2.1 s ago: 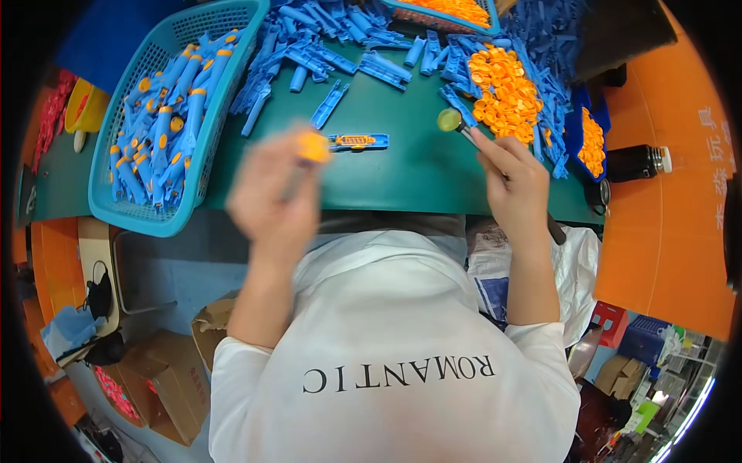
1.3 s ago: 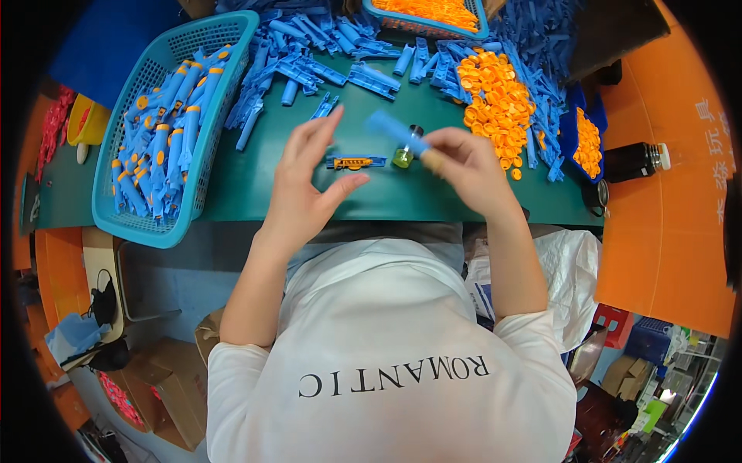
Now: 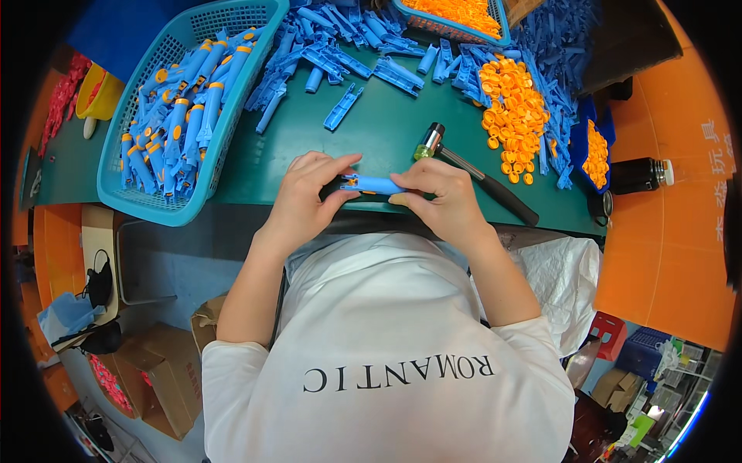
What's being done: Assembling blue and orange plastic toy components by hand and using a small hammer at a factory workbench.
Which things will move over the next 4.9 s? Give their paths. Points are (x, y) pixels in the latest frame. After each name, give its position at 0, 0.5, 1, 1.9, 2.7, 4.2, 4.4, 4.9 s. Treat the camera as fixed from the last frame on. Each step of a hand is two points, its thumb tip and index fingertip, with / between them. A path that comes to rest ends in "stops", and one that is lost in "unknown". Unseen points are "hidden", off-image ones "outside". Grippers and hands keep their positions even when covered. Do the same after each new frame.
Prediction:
small hammer with black handle: (473, 172) (473, 172) (473, 172) (473, 172) (460, 155) (471, 156) stops
blue half shell with orange insert: (369, 191) (369, 191) (370, 191) (368, 190) (370, 159) (438, 234) (433, 215) (412, 178)
blue cover shell: (373, 183) (371, 183) (371, 183) (369, 181) (374, 149) (441, 226) (436, 210) (415, 172)
left hand: (352, 195)/(360, 155) (351, 193)/(359, 155) (348, 193)/(361, 173) (349, 191)/(365, 156) (357, 166)/(365, 149) (394, 225)/(413, 219) (406, 208)/(424, 189) (411, 182)/(411, 162)
right hand: (395, 200)/(392, 179) (391, 196)/(389, 177) (390, 193)/(389, 174) (387, 192)/(385, 174) (461, 168)/(462, 153) (419, 233)/(426, 210) (421, 218)/(430, 195) (485, 141)/(488, 134)

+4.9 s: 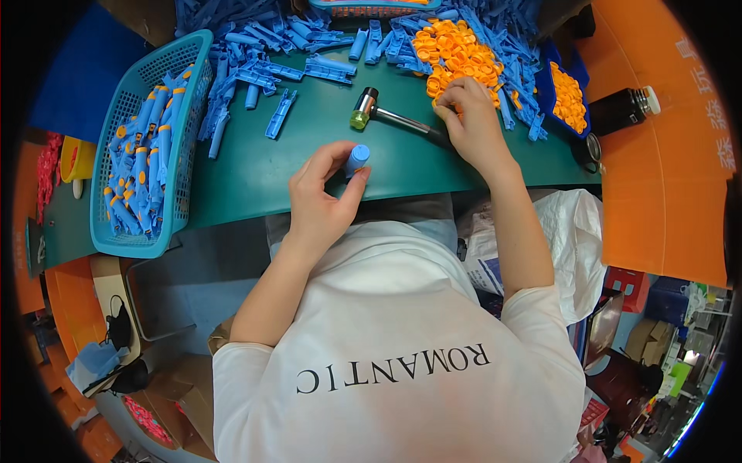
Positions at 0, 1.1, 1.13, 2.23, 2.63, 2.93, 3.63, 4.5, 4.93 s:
small hammer with black handle: (422, 128) (422, 128) (422, 128) (422, 128) (418, 128) (412, 137) (449, 146) (455, 138) (455, 138)
blue half shell with orange insert: (354, 166) (338, 173) (338, 175) (339, 172) (339, 171) (336, 172) hidden hidden hidden
blue cover shell: (357, 159) (338, 170) (339, 171) (339, 169) (341, 168) (338, 169) hidden hidden hidden
left hand: (361, 170)/(354, 150) (342, 174)/(334, 161) (342, 175)/(334, 161) (345, 177)/(340, 160) (355, 175)/(344, 159) (353, 175)/(340, 161) (159, 129)/(139, 121) (329, 168)/(337, 155) (321, 151)/(324, 141)
right hand: (436, 109)/(437, 102) (338, 170)/(328, 153) (340, 174)/(329, 155) (352, 166)/(332, 156) (420, 126)/(417, 110) (410, 150)/(396, 120) (445, 151)/(440, 130) (370, 140)/(366, 123) (371, 134)/(368, 120)

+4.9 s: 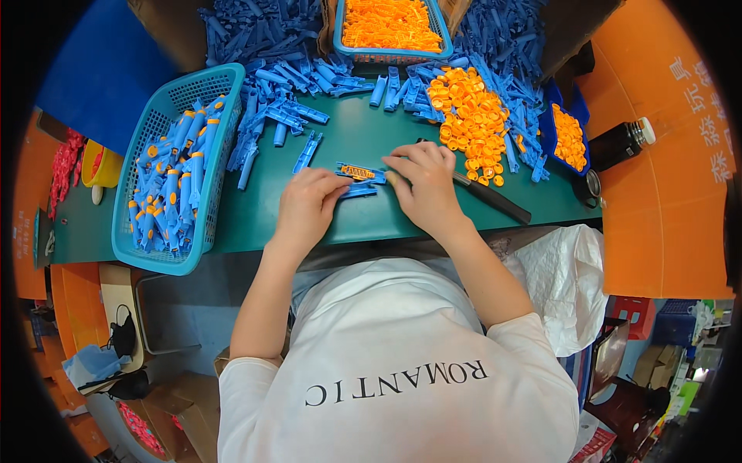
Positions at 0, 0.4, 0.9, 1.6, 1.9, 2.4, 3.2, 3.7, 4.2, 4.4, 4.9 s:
blue half shell with orange insert: (361, 174) (362, 171) (343, 162) stops
empty blue half shell: (357, 191) (338, 198) (335, 215) (358, 201) (340, 179) stops
blue cover shell: hidden hidden hidden hidden hidden hidden hidden (436, 120) (427, 128) (433, 131) (488, 136)
loose blue half shell: hidden hidden hidden hidden hidden hidden (378, 125) (373, 137) (381, 143) (392, 145) (423, 129)
bunch of blue half shells: hidden hidden hidden (322, 81) (322, 81) (329, 84) (316, 107) (306, 113) stops
left hand: (343, 191)/(346, 181) (343, 208)/(335, 190) (328, 201)/(336, 187) (339, 213)/(342, 200) (376, 203)/(388, 164) (364, 125)/(371, 97) (365, 137)/(360, 131) (362, 133)/(362, 130) (373, 139)/(370, 113) (388, 136)/(389, 109) (405, 132)/(433, 99)
right hand: (390, 177)/(387, 164) (386, 185)/(384, 169) (372, 202)/(370, 193) (407, 65)/(410, 55) (375, 47)/(389, 26) (408, 90)/(405, 79) (409, 156)/(420, 147) (453, 141)/(456, 133) (453, 145)/(447, 127) (450, 145)/(449, 126) (494, 143)/(504, 125)

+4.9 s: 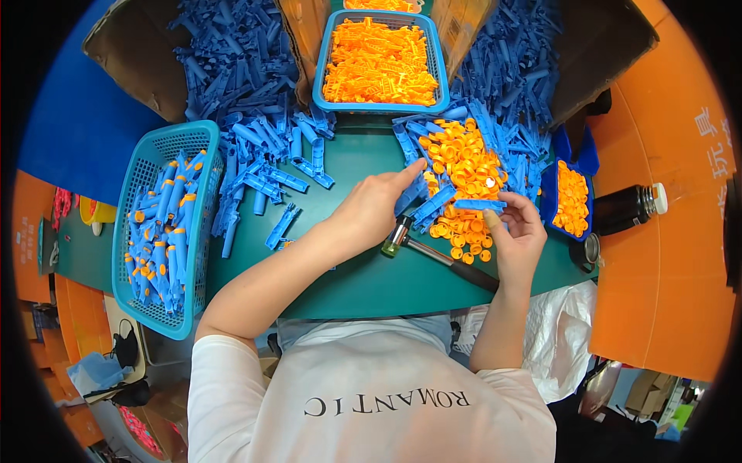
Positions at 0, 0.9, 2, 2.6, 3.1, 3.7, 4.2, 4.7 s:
blue cover shell: (479, 205) (496, 219) (454, 225) (442, 234) (444, 237) (442, 238) (451, 226) (406, 49)
small orange pin: hidden hidden hidden hidden (324, 120) (349, 154) (365, 198) (365, 198)
loose blue half shell: (408, 197) (384, 205) stops
bunch of blue half shells: (296, 160) (296, 160) (276, 148) (268, 146) (266, 144) (254, 166) stops
left hand: (389, 199)/(422, 161) outside (324, 185)/(325, 159) (339, 145)/(335, 121) (268, 186)/(268, 171) (334, 182)/(338, 171) (390, 52)/(353, 37) (383, 33)/(351, 22)
right hand: (485, 214)/(498, 193) (497, 215)/(508, 191) (443, 236)/(449, 207) (432, 248)/(434, 221) (435, 249)/(437, 223) (428, 249)/(434, 221) (435, 241)/(437, 214) (397, 55)/(396, 43)

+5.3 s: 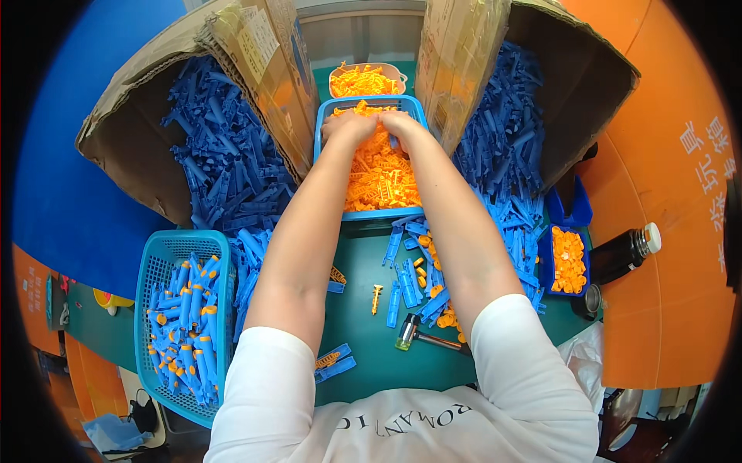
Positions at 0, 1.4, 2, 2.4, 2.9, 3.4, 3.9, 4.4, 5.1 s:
blue half shell with orange insert: (332, 358) (332, 358) (332, 358) (332, 358) (332, 358) (332, 358) (332, 358) (333, 357) (348, 385)
empty blue half shell: (336, 369) (336, 369) (336, 369) (336, 369) (336, 369) (336, 369) (338, 360) (355, 380) (355, 380)
blue cover shell: (393, 139) (388, 148) (395, 239) (413, 231) (391, 316) (366, 395) (393, 352) (407, 336) (415, 341)
bunch of orange inserts: (371, 137) (371, 172) (375, 261) (371, 277) stops
left hand: (373, 116)/(344, 115) (371, 110)/(364, 117) (371, 205)/(363, 193) (351, 211)/(348, 193) (375, 414)/(380, 401) (349, 398)/(347, 390) (330, 374)/(321, 371) (326, 359)/(317, 350) (335, 383)/(332, 378)
right hand: (373, 113)/(372, 121) (374, 106)/(361, 114) (381, 194)/(369, 191) (385, 193)/(392, 182) (359, 414)/(355, 366) (387, 395)/(380, 383) (404, 364)/(403, 351) (413, 349)/(414, 338) (418, 358)/(418, 342)

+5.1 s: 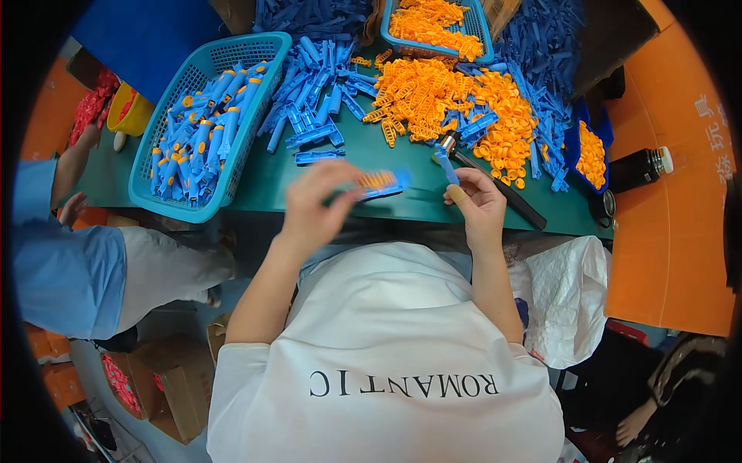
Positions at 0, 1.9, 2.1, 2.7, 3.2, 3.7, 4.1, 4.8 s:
small hammer with black handle: (492, 179) (492, 179) (492, 179) (492, 179) (491, 172) (471, 196) (448, 195) (470, 186)
blue half shell with orange insert: (378, 181) (385, 205) (385, 205) (392, 204) (393, 190) (379, 189) (381, 191) (402, 209)
blue cover shell: (449, 168) (391, 195) (391, 197) (398, 197) (396, 182) (383, 183) (384, 185) (402, 203)
left hand: (357, 191)/(358, 177) (376, 208)/(376, 184) (379, 208)/(381, 191) (383, 208)/(385, 196) (380, 205)/(398, 179) (377, 203)/(385, 182) (373, 206)/(383, 179) (380, 220)/(374, 204)
right hand: (449, 187)/(451, 172) (414, 204)/(408, 190) (414, 205)/(411, 190) (446, 195)/(443, 170) (500, 181)/(503, 171) (472, 204)/(463, 177) (456, 204)/(443, 177) (468, 190)/(464, 172)

